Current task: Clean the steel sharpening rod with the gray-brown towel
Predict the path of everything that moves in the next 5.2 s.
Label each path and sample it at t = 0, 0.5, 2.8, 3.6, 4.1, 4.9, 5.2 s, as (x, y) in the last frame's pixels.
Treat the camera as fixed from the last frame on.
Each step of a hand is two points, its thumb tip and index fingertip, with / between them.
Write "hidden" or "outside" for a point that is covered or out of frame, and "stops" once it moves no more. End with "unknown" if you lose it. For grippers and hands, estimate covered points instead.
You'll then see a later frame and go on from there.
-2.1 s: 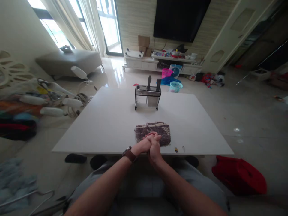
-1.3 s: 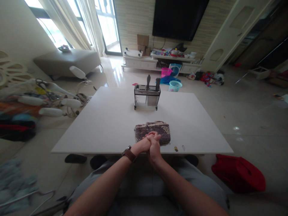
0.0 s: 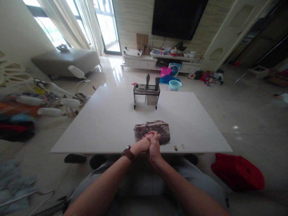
right hand: (148, 135)/(150, 134) (148, 136)/(151, 135) (144, 131)/(147, 128) (139, 162)/(141, 157) (139, 164)/(141, 158) (138, 167)/(140, 160) (137, 168)/(139, 161)

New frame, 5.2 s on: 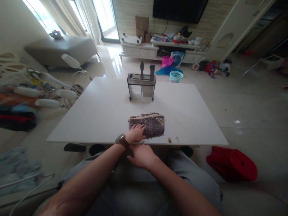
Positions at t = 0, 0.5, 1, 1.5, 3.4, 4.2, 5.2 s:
gray-brown towel: (147, 125) (147, 125) (147, 125) (147, 125) (146, 127) (145, 130) (143, 131)
left hand: (145, 137)/(147, 128) (144, 135)/(143, 125) (144, 134)/(144, 127) (144, 134)/(143, 124) (139, 128)/(136, 127) (135, 125)/(133, 120) (131, 116)/(129, 111)
right hand: (128, 158)/(131, 151) (128, 158)/(131, 152) (127, 158)/(131, 152) (127, 159)/(131, 153) (154, 127)/(160, 123) (161, 122)/(167, 116) unknown

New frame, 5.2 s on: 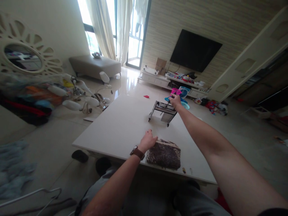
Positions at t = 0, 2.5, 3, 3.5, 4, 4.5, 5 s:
gray-brown towel: (164, 154) (184, 141) (184, 144) stops
steel sharpening rod with black handle: hidden (177, 135) (181, 140) stops
left hand: (156, 137)/(152, 132) (174, 150)/(170, 153) (176, 158)/(172, 159) stops

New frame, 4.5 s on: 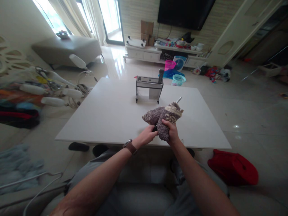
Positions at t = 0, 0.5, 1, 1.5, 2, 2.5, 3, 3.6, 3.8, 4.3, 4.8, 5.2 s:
gray-brown towel: (164, 118) (164, 118) (164, 118) (165, 118) (180, 111) (167, 114) (178, 113) (175, 115) (167, 116) (168, 116) (191, 111) (173, 114)
left hand: (160, 132)/(157, 135) (160, 133)/(156, 135) (159, 133)/(156, 135) (160, 133)/(157, 135) (161, 133)/(155, 136) (160, 132)/(156, 134) (160, 134)/(155, 135) (158, 129)/(154, 130) (157, 129)/(156, 129) (156, 128)/(157, 130) (153, 129)/(153, 131) (157, 131)/(153, 134)
right hand: (162, 120)/(164, 118) (162, 120)/(164, 118) (162, 120)/(165, 118) (162, 119)/(164, 117) (181, 110)/(184, 109) (165, 119)/(166, 116) (174, 113)/(176, 111) (171, 115)/(171, 113) (162, 118)/(165, 115) (162, 117)/(168, 114) (187, 109)/(189, 108) (169, 116)/(172, 114)

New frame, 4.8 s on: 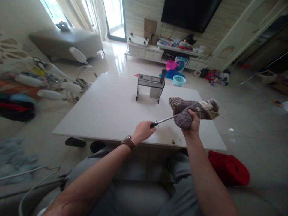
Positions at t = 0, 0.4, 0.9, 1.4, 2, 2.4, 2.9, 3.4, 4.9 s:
gray-brown towel: (191, 111) (174, 114) (166, 117) (166, 117) (166, 117) (166, 117) (167, 117) (188, 111) (163, 118)
steel sharpening rod with black handle: (170, 118) (168, 114) (167, 115) (167, 115) (167, 115) (167, 115) (168, 116) (169, 119) (164, 116)
left hand: (153, 127)/(153, 130) (157, 129)/(153, 132) (156, 129)/(152, 132) (156, 130)/(153, 133) (157, 129)/(153, 133) (156, 130)/(153, 133) (156, 129)/(154, 134) (154, 130)/(152, 133) (157, 128)/(159, 128)
right hand: (188, 110)/(189, 109) (170, 115)/(172, 113) (161, 119)/(164, 116) (161, 119)/(165, 117) (161, 119)/(165, 117) (161, 119)/(165, 117) (161, 119)/(165, 117) (185, 110)/(186, 109) (157, 122)/(160, 119)

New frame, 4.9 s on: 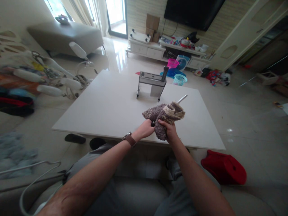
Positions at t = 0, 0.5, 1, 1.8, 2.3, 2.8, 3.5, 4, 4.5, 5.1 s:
gray-brown towel: (163, 116) (163, 117) (163, 117) (163, 117) (163, 117) (163, 117) (163, 117) (168, 115) (177, 112) (169, 115)
left hand: (158, 127)/(159, 126) (158, 127)/(159, 126) (158, 127)/(159, 126) (157, 127)/(158, 127) (157, 128)/(158, 129) (156, 128)/(157, 129) (157, 128)/(158, 130) (156, 129)/(156, 131) (155, 128)/(152, 132) (156, 129)/(155, 132)
right hand: (158, 120)/(161, 117) (157, 120)/(161, 117) (158, 120)/(161, 118) (158, 120)/(160, 117) (158, 120)/(161, 117) (158, 120)/(160, 117) (158, 120)/(161, 118) (163, 116)/(168, 114) (174, 112)/(175, 113) (164, 115)/(169, 113)

